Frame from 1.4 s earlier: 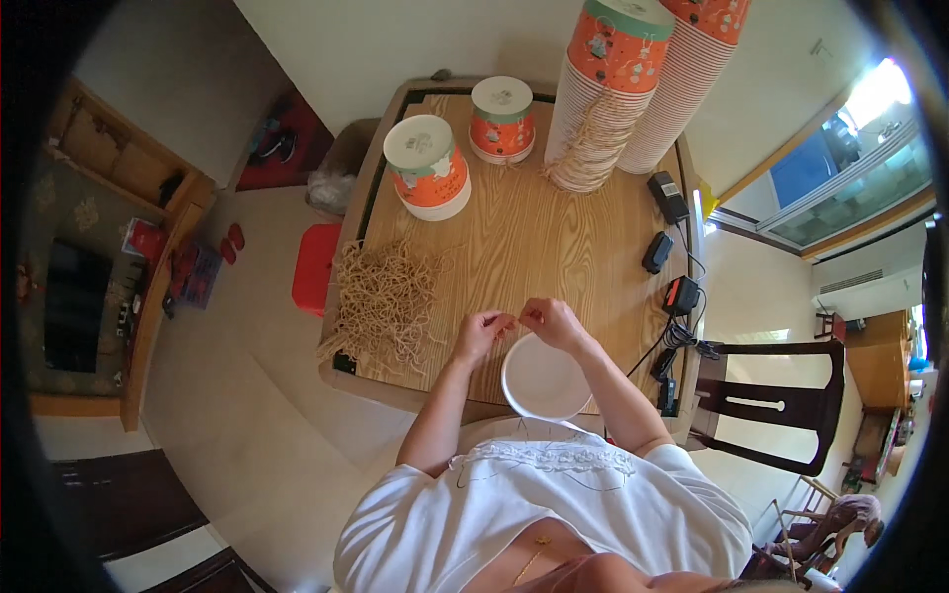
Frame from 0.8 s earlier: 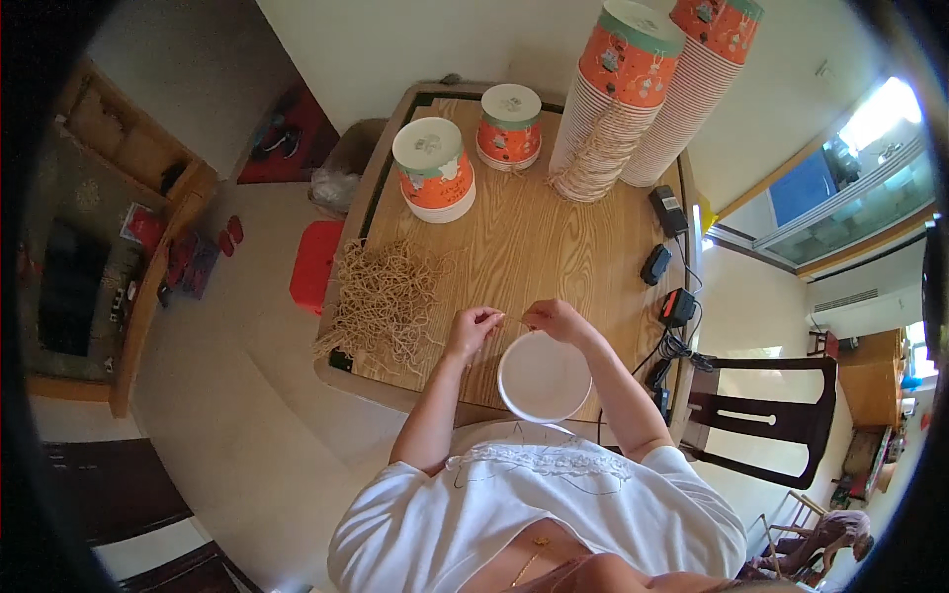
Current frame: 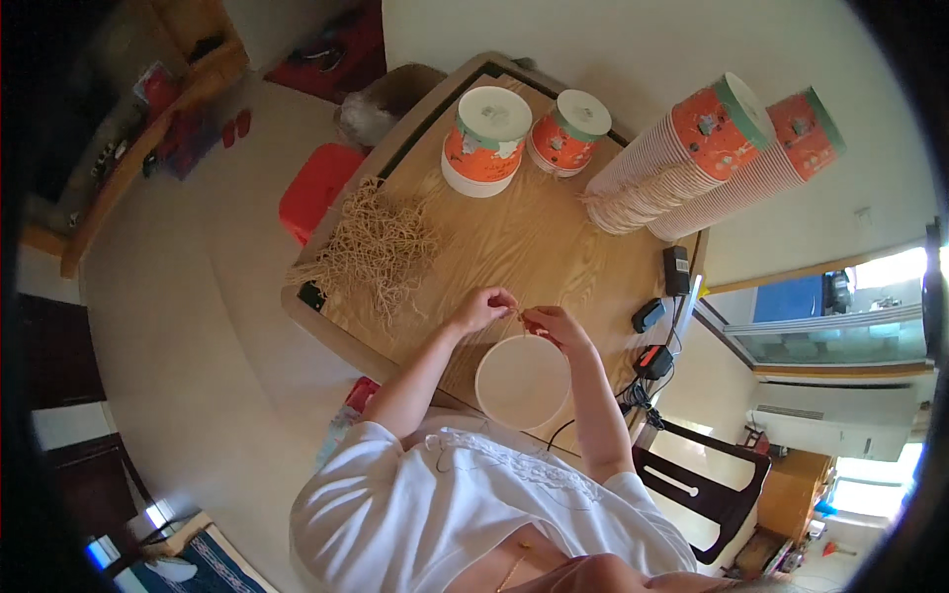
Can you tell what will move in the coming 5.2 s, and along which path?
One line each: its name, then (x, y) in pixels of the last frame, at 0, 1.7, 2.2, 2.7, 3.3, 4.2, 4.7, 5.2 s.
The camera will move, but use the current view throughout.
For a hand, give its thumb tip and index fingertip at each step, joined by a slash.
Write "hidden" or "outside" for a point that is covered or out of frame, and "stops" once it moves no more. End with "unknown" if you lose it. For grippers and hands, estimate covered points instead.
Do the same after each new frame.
orange and green paper bucket: (522, 380) (516, 384) (512, 382) (513, 384) (513, 389) (545, 334) (504, 354) (507, 357)
piece of tan twine: (519, 313) (530, 327) (521, 330) (525, 331) (525, 336) (503, 339) (498, 325) (527, 358)
left hand: (511, 308)/(515, 304) (530, 323)/(527, 319) (524, 322)/(524, 317) (519, 332)/(520, 326) (523, 332)/(522, 326) (466, 293)/(483, 282) (511, 327)/(507, 323) (515, 360)/(509, 358)
right hand: (527, 310)/(523, 320) (533, 329)/(530, 337) (530, 333)/(527, 338) (530, 331)/(529, 329) (532, 343)/(527, 340) (543, 400)/(535, 384) (542, 338)/(551, 324) (544, 367)/(544, 359)

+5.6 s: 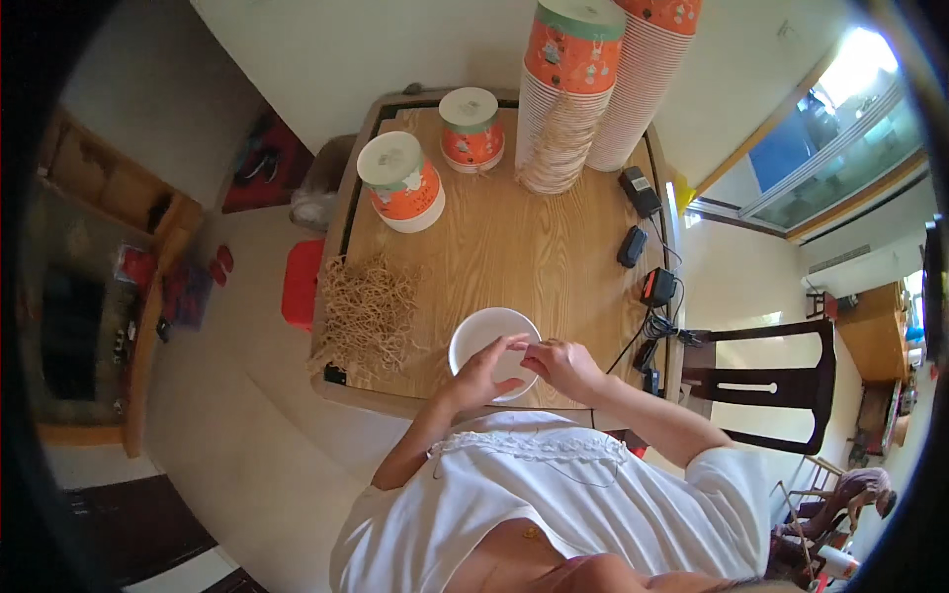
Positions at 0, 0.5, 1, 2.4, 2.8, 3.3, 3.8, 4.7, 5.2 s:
orange and green paper bucket: (494, 353) (494, 353) (494, 353) (491, 358) (494, 362) (552, 370) (552, 371) (546, 375) (544, 376)
piece of tan twine: (523, 351) (517, 341) (516, 338) (503, 326) (505, 319) (518, 324) (554, 371) (552, 373) (546, 386)
left hand: (522, 374)/(525, 344) (518, 348)/(514, 347) (517, 344)/(514, 342) (509, 323)/(507, 326) (497, 322)/(494, 318) (519, 329)/(512, 331) (517, 336)/(516, 336) (522, 327)/(524, 330) (532, 329)/(534, 331)
right hand: (527, 365)/(527, 358) (523, 338)/(524, 342) (530, 338)/(528, 334) (519, 320)/(513, 318) (519, 315)/(519, 313) (519, 315)/(520, 313) (528, 314)/(529, 313) (531, 326)/(531, 322) (536, 324)/(538, 322)

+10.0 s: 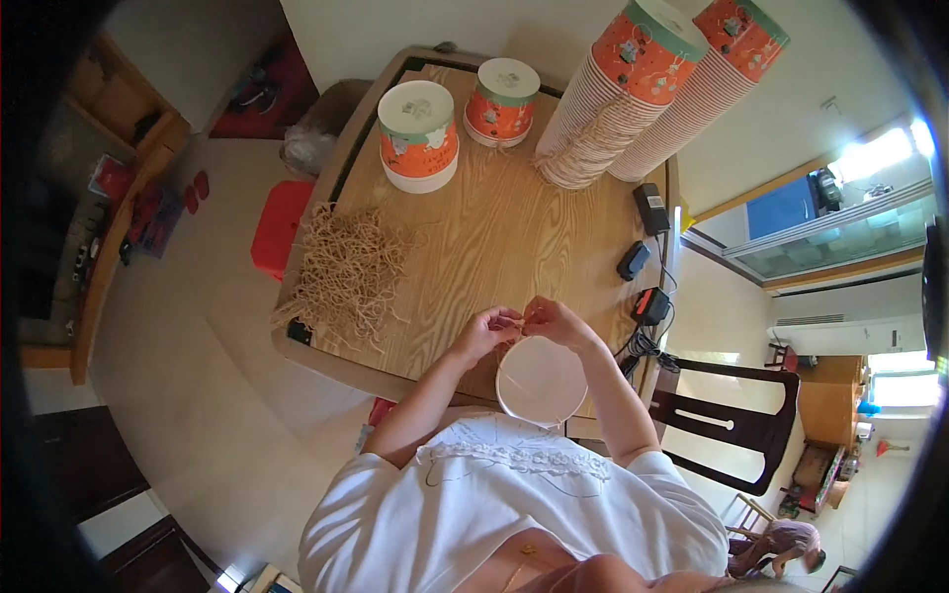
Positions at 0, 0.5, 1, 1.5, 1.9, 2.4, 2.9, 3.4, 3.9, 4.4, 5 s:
piece of tan twine: (519, 387) (522, 387) (528, 383) (531, 381) (536, 380) (541, 376) stops
left hand: (518, 327)/(519, 322) (519, 329)/(519, 324) (511, 315)/(514, 319) (508, 313)/(510, 316) (511, 316)/(511, 316) (508, 313)/(508, 315) (511, 308)/(509, 308) stops
right hand: (524, 330)/(526, 320) (525, 329)/(526, 321) (522, 324)/(523, 323) (524, 322)/(525, 323) (521, 324)/(525, 324) (523, 310)/(522, 313) (522, 317)/(524, 318) (527, 318)/(527, 325) (521, 315)/(523, 325) (525, 320)/(529, 325) (528, 321)/(531, 329)

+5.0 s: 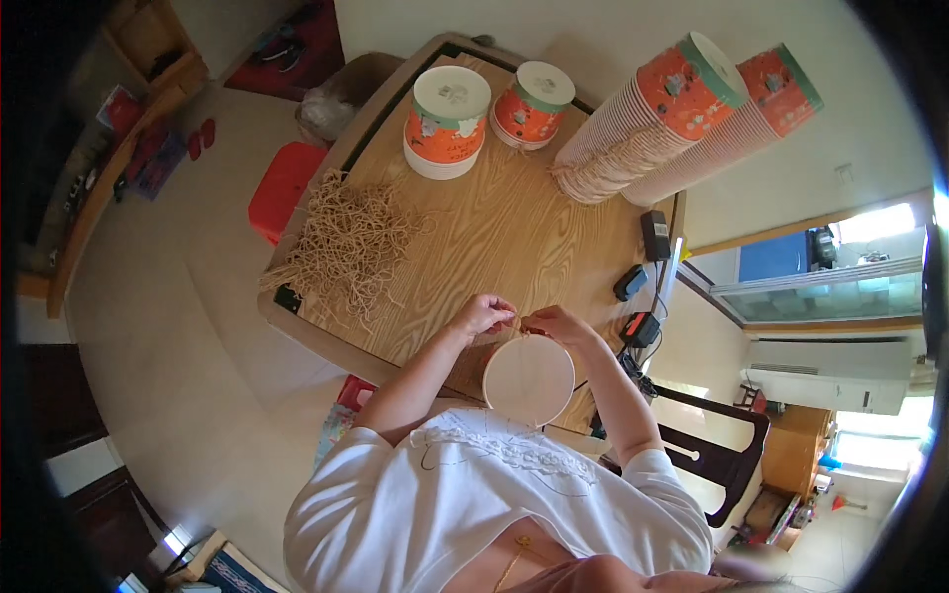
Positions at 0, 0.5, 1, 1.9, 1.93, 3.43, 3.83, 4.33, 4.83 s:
orange and green paper bucket: (528, 380) (527, 380) (528, 372) (515, 334) (515, 330) (521, 317) (527, 287) (563, 105) (555, 58)
piece of tan twine: (526, 378) (525, 379) (527, 354) (535, 322) (539, 321) (545, 330) (549, 301) hidden hidden
left hand: (510, 311)/(510, 314) (505, 303)/(507, 292) (513, 296)/(515, 286) (465, 340)/(476, 308) (466, 337)/(480, 301) (470, 328)/(506, 288) (468, 303)/(507, 259) (470, 274)/(461, 230) (458, 281)/(458, 259)
right hand: (522, 324)/(523, 333) (517, 331)/(521, 337) (527, 320)/(530, 313) (567, 320)/(564, 316) (568, 311)/(564, 309) (562, 310)/(561, 275) (581, 282)/(569, 253) (631, 125)/(625, 103) (588, 78)/(581, 61)

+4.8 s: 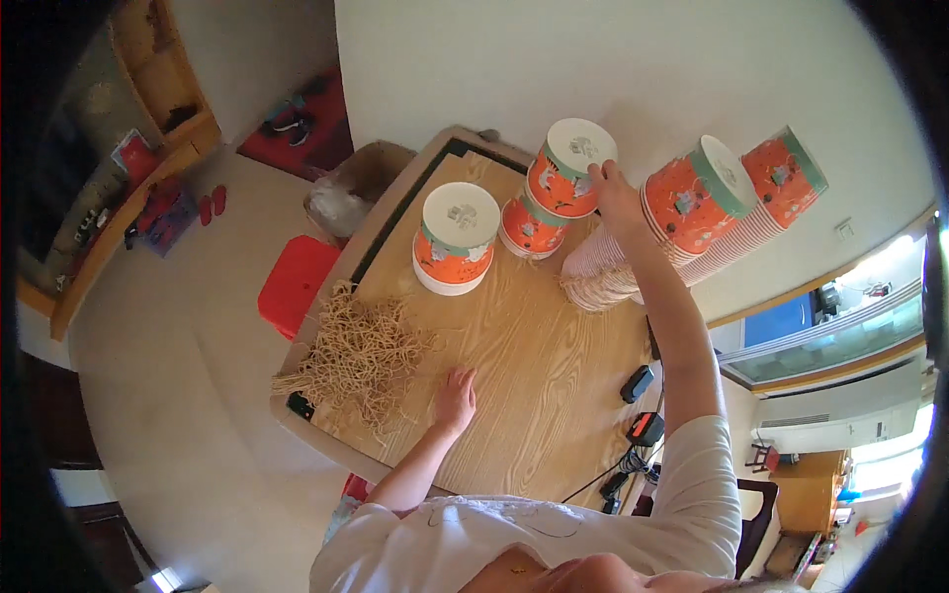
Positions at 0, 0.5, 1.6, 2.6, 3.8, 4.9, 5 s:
orange and green paper bucket: (569, 169) (565, 166) (549, 199) (543, 208) stops
left hand: (472, 390)/(472, 370) (476, 393)/(479, 372) (474, 393)/(479, 373) (472, 394)/(479, 374) (519, 276)/(525, 256) (523, 270)/(519, 259) (523, 264)/(518, 258)
right hand: (603, 190)/(596, 171) (607, 185)/(598, 167) (576, 216)/(574, 208) (565, 220)/(558, 209) (567, 222)/(563, 218) (567, 223)/(560, 217) (564, 221)/(556, 214)

